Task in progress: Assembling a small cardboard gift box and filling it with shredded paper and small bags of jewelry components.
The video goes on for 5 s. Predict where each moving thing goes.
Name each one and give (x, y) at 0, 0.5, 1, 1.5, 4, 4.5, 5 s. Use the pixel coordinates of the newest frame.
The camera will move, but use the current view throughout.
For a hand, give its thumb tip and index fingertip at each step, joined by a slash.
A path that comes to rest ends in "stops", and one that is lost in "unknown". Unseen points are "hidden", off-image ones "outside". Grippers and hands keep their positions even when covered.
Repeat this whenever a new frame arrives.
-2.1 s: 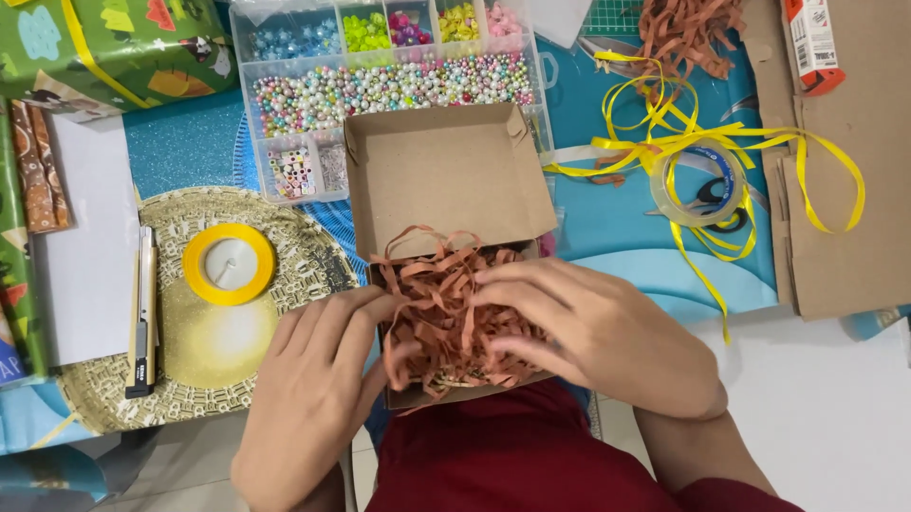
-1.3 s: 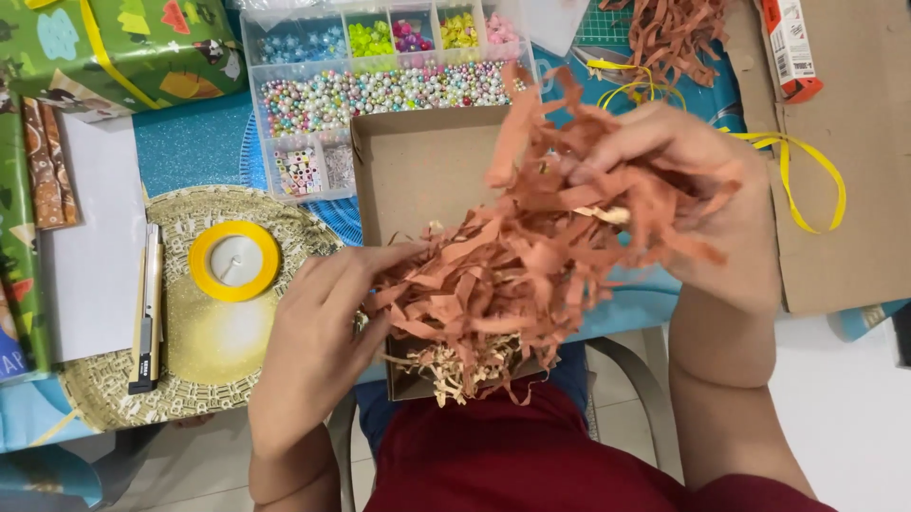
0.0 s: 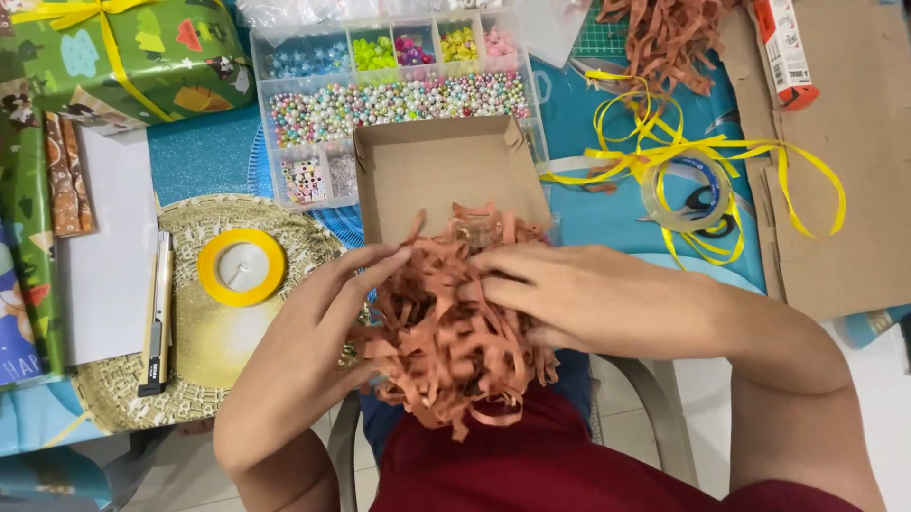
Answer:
large bunch of rust shredded paper: (453, 324) (445, 307) (537, 251) hidden outside (710, 14) (710, 14)
rust and cream shredded paper filling: hidden hidden hidden (473, 325) (486, 286) (487, 294) (497, 293)
left hand: (393, 350)/(404, 257) (392, 329)/(371, 270) (468, 332)/(408, 230) (459, 367)/(437, 260) (440, 317)/(449, 272) (441, 321)/(440, 256) (465, 338)/(475, 276)
right hand: (531, 340)/(480, 298) (456, 391)/(399, 308) (596, 168)/(568, 138) unknown

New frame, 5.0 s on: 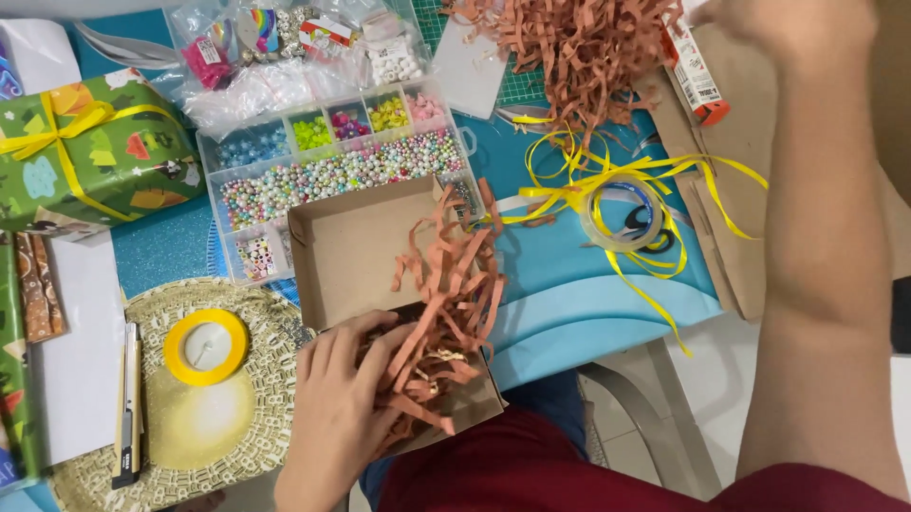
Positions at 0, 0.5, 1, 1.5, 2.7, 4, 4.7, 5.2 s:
small brown cardboard box: (391, 313) (385, 313) (404, 300) (408, 302) (392, 303) (371, 306) stops
rust and cream shredded paper filling: (434, 341) (392, 365) (373, 354) (407, 362) (398, 358) (391, 362) (399, 370) (393, 353)
left hand: (411, 389)/(411, 328) (348, 478)/(253, 361) (370, 437)/(321, 349) (349, 440)/(327, 392) (327, 348)/(326, 314) (355, 382)/(366, 349) (360, 390)/(377, 355) (444, 470)/(420, 398)
right hand: (695, 14)/outside (465, 257)/(421, 261) (410, 410)/(372, 412) (443, 391)/(393, 385) (418, 426)/(399, 405) (444, 363)/(399, 347) (458, 393)/(433, 387) (440, 366)/(393, 349)

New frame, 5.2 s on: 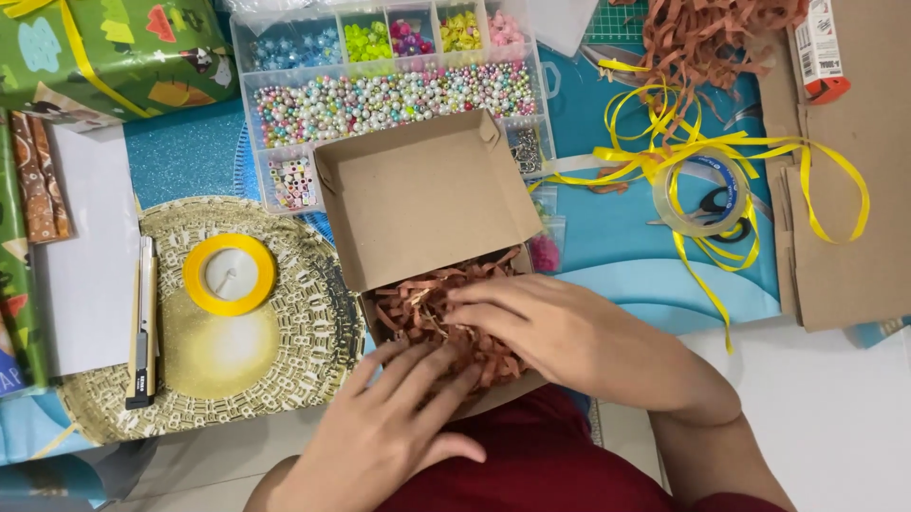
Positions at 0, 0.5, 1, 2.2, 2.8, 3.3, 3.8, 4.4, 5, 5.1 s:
small brown cardboard box: (438, 270) (438, 270) (438, 270) (428, 266) (330, 300) (349, 285) (375, 279) (338, 290) (363, 280) (364, 283)
rust and cream shredded paper filling: (448, 320) (445, 319) (442, 319) (446, 336) (359, 365) (379, 348) (388, 372) (374, 350) (397, 340) (398, 344)
small bag of magenta beads: (545, 252) (545, 252) (545, 252) (545, 252) (541, 255) (547, 254) (336, 351) (314, 348) (338, 342) (340, 342)
small bag of green beads: hidden hidden hidden (534, 216) (534, 216) (534, 216) (534, 216) (534, 216) (534, 230) (541, 233)
left hand: (491, 451)/(472, 372) (441, 469)/(446, 405) (408, 386)/(435, 364) (378, 309)/(378, 276) (257, 346)/(252, 324) (284, 334)/(285, 305) (288, 342)/(303, 289) (258, 341)/(241, 296) (292, 324)/(206, 282) (292, 325)/(208, 284)
right hand: (499, 341)/(449, 316) (471, 430)/(461, 375) (476, 397)/(452, 374) (560, 236)/(560, 214) (539, 241)/(547, 221) (565, 239)/(570, 226) (344, 324)/(350, 324) (566, 199)/(564, 189) (534, 214)/(549, 216) (542, 219)/(556, 209)

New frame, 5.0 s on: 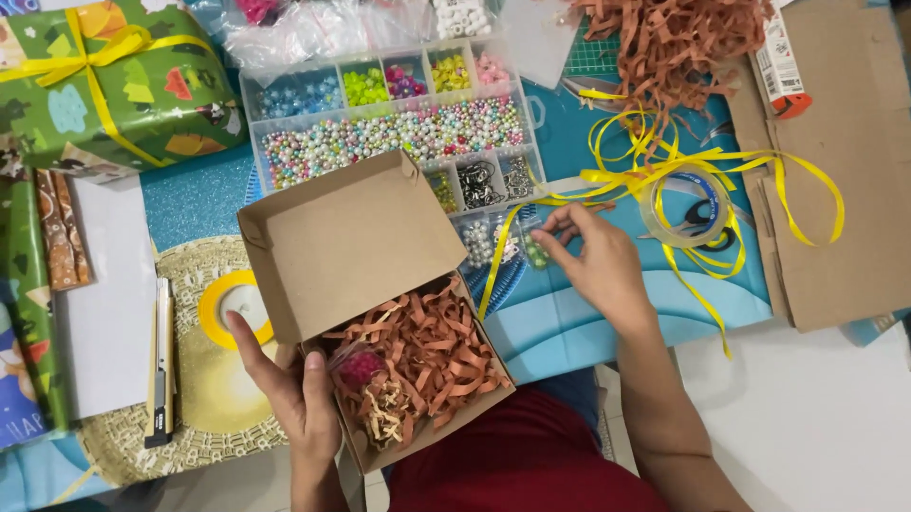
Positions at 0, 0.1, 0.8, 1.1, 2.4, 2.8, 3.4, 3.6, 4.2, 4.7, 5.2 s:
small brown cardboard box: (377, 307) (379, 310) (375, 311) (342, 317) (382, 302) (353, 308) (342, 312) (345, 308) (392, 294) (363, 323) (395, 300)
rust and cream shredded paper filling: (413, 364) (415, 368) (414, 369) (389, 373) (418, 362) (405, 364) (388, 367) (391, 364) (420, 348) (404, 379) (432, 358)
small bag of magenta beads: (357, 368) (360, 369) (360, 371) (336, 374) (362, 362) (353, 370) (336, 371) (340, 370) (382, 354) (351, 379) (383, 354)
small bag of green beads: (537, 250) (544, 253) (423, 332) (396, 336) (423, 322) (412, 326) (392, 327) (396, 325) (440, 314) (407, 341) (439, 319)
small bag of white and multicolored beads: (505, 245) (505, 245) (505, 245) (505, 245) (458, 343) (433, 346) (418, 349) (420, 347) (425, 355) (429, 363) (460, 344)
small bag of white pearls: (478, 242) (478, 242) (478, 242) (478, 242) (478, 242) (478, 242) (478, 242) (477, 244) (435, 373) (384, 414) (413, 389)
small clear bag of metal findings: (454, 250) (454, 250) (454, 250) (454, 250) (454, 250) (454, 250) (454, 250) (454, 250) (454, 250) (454, 250) (509, 249)
loose yellow ribbon: (648, 175) (648, 175) (648, 175) (648, 175) (630, 181) (645, 179) stops
left hand: (312, 354)/(229, 318) (313, 355)/(232, 320) (304, 359)/(256, 309) (275, 369)/(215, 321) (317, 351)/(269, 306) (297, 365)/(246, 322) (218, 347)/(258, 320) (233, 357)/(295, 331) (406, 459)/(307, 347) (370, 486)/(246, 364) (389, 461)/(301, 345)
right hand: (535, 235)/(549, 236) (543, 240)/(556, 229) (443, 310)/(445, 280) (539, 230)/(539, 227) (494, 332)/(485, 317) (680, 225)/(664, 212) (505, 238)/(504, 220) (489, 228)/(491, 225) (449, 361)/(454, 357) (502, 252)/(489, 240) (547, 280)/(509, 267)

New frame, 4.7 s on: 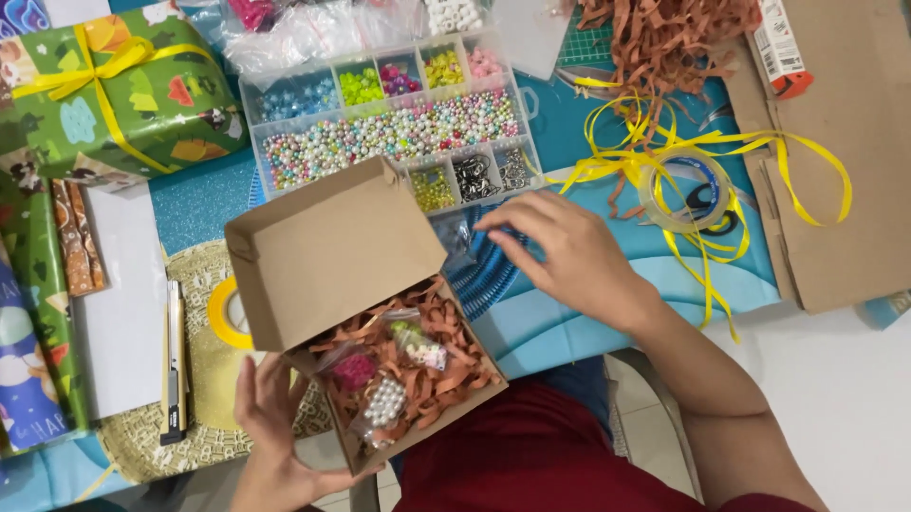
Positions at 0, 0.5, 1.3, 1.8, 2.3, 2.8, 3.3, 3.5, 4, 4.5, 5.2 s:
small brown cardboard box: (363, 316) (394, 293) (438, 245) (438, 245) (438, 245) (438, 245) (438, 245) (438, 245) (438, 244) (450, 253) (469, 313)
rust and cream shredded paper filling: (406, 370) (433, 349) (458, 306) (458, 306) (458, 306) (458, 306) (458, 306) (458, 306) (458, 306) (458, 306) hidden
small bag of magenta beads: (352, 370) (383, 345) (397, 319) (408, 298) (408, 298) (408, 298) (408, 298) (408, 298) (408, 298) (408, 298) hidden
small bag of green beads: (407, 333) (439, 311) (468, 273) (468, 273) (468, 273) (468, 273) (468, 273) (468, 273) (468, 273) (468, 273) hidden
small bag of white and multicolored beads: (428, 353) (459, 334) (492, 299) (502, 304) (512, 309) (508, 312) (508, 312) (508, 312) (508, 312) (508, 312) hidden
small bag of white pearls: (384, 402) (413, 379) hidden hidden (433, 339) (433, 339) (433, 339) (433, 339) (433, 339) (433, 339) hidden
small clear bag of metal findings: (455, 239) (504, 236) (573, 221) (584, 230) (595, 227) (511, 285) (460, 311) (456, 311) (451, 304) (451, 304) hidden
left hand: (374, 475)/(248, 356) (392, 450)/(302, 338) (447, 311)/(468, 296) (476, 293)/(483, 300) (516, 349)/(535, 337) (329, 359)/(311, 351) (355, 345)/(349, 332) (360, 340)/(351, 327) (337, 236)/(331, 217) (347, 278)/(345, 253) (367, 329)/(362, 294)
right hand: (493, 238)/(480, 227) (544, 267)/(505, 256) (566, 230)/(560, 218) (572, 227)/(570, 221) (579, 228)/(590, 219) (535, 275)/(535, 273) (456, 295)/(449, 288) (454, 293)/(450, 283) (523, 174)/(526, 128) (530, 215)/(533, 209) (551, 268)/(539, 244)

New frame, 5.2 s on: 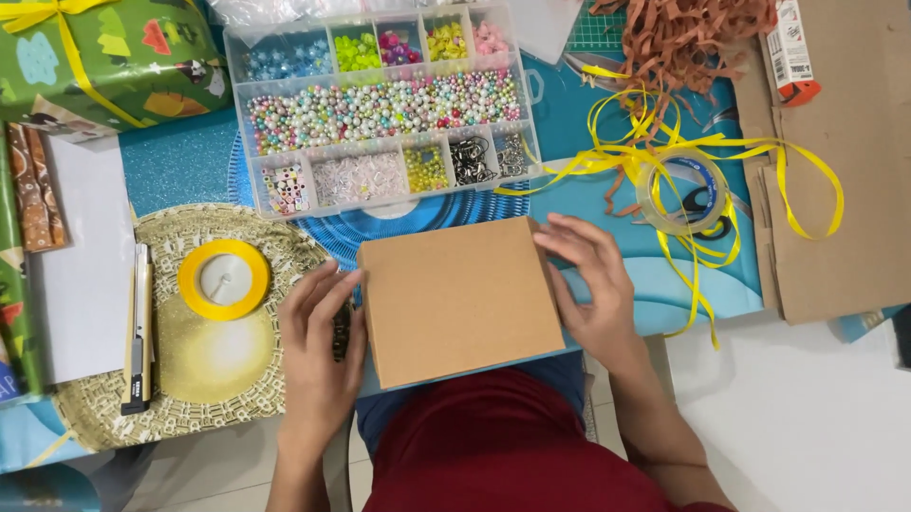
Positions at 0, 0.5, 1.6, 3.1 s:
small brown cardboard box: (461, 302) (463, 299) (466, 292) (744, 188)
left hand: (356, 312)/(354, 275) (395, 380)/(366, 351) (389, 364)/(385, 356) (517, 352)/(514, 295)
right hand: (551, 262)/(541, 237) (531, 347)/(567, 299) (533, 328)/(544, 320) (708, 251)/(811, 233)

